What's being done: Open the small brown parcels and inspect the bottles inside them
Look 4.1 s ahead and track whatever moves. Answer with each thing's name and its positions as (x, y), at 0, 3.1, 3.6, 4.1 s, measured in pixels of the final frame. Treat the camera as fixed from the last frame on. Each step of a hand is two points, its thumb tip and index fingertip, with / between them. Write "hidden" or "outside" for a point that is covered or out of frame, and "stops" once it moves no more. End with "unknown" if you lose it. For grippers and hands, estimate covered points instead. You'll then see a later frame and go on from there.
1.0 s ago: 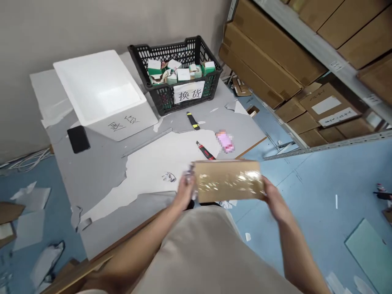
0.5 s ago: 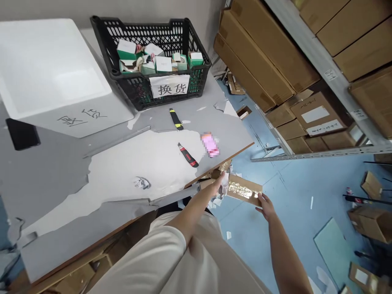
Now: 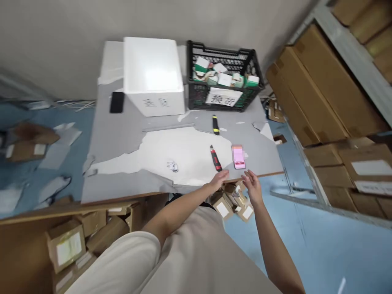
brown parcel with white label: (66, 245) outside (149, 183) (192, 162)
right hand: (245, 177)/(246, 171) outside/(19, 271) (171, 178)/(170, 165) (214, 161)/(212, 155)

